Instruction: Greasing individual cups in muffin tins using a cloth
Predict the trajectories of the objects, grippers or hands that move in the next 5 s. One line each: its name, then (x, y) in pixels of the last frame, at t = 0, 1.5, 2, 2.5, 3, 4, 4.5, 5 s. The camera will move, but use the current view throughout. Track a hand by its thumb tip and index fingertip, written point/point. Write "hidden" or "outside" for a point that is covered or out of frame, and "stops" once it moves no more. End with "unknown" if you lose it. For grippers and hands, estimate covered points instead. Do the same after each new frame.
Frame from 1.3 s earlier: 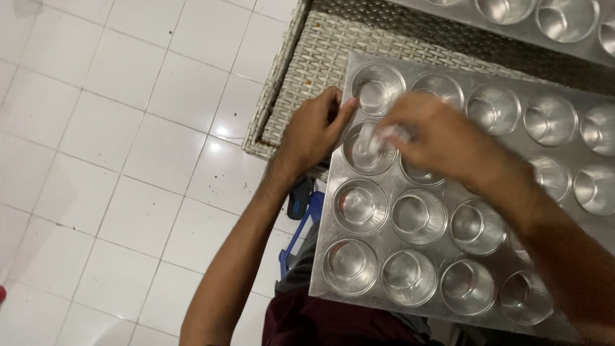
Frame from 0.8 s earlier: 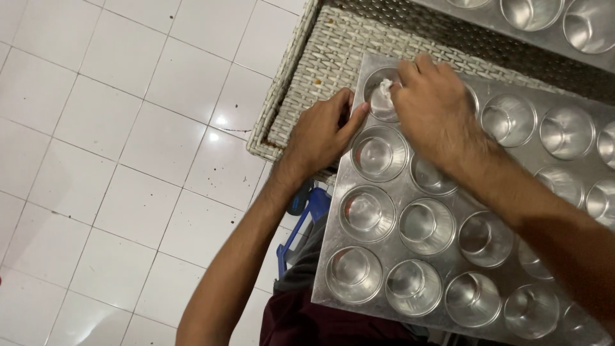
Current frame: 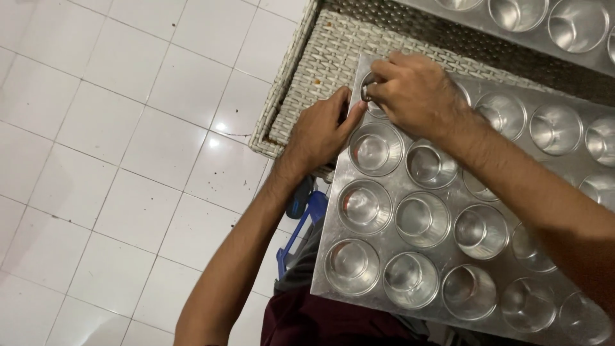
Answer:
large metal muffin tin: (504, 202) (507, 213) (506, 220) (505, 219) (506, 221) (469, 196) (502, 191) (502, 191)
crumpled white cloth: (369, 89) (406, 47) (472, 83) (442, 92) (373, 82) outside outside outside
left hand: (365, 105)/(346, 116) (369, 106)/(350, 119) (366, 100)/(354, 120) (361, 98)/(357, 119) (361, 101)/(357, 115) (345, 74)/(345, 78) (432, 153)/(457, 120) outside
right hand: (375, 90)/(383, 97) (412, 57)/(416, 52) (478, 96)/(478, 88) (450, 82)/(451, 74) (369, 108)/(371, 107) outside outside (614, 287)/outside

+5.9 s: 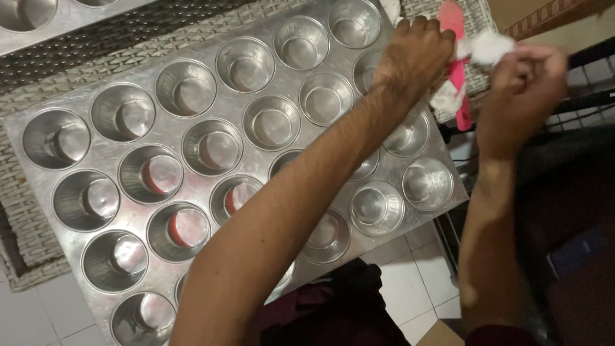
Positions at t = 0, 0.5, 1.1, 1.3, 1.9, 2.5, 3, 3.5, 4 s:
crumpled white cloth: (490, 48) (404, 105) (309, 168) (305, 169) (304, 179) (304, 186) (299, 187) (280, 157) (259, 126)
left hand: (449, 66)/(438, 38) (327, 65)/(337, 65) (20, 194)/(4, 186) (25, 191)/(40, 188) (39, 202)/outside (297, 208)/(270, 159) (283, 206)/(262, 145) (281, 186)/(225, 124) (283, 179)/(223, 122)

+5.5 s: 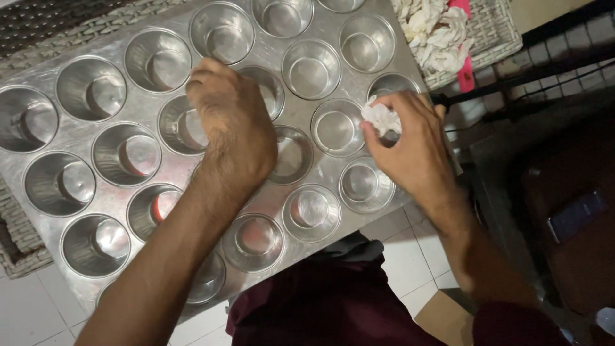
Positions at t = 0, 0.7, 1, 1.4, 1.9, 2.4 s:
crumpled white cloth: (381, 117) (372, 105) (377, 108) (379, 112) (380, 112) (393, 99)
left hand: (248, 125)/(217, 86) (262, 125)/(218, 88) (272, 139)/(220, 88) (274, 138)/(221, 90) (282, 132)/(231, 94) (300, 116)/(288, 105)
right hand: (364, 125)/(374, 111) (353, 113)/(375, 98) (359, 119)/(374, 102) (357, 123)/(376, 105) (360, 118)/(379, 110) (385, 97)/(394, 92)

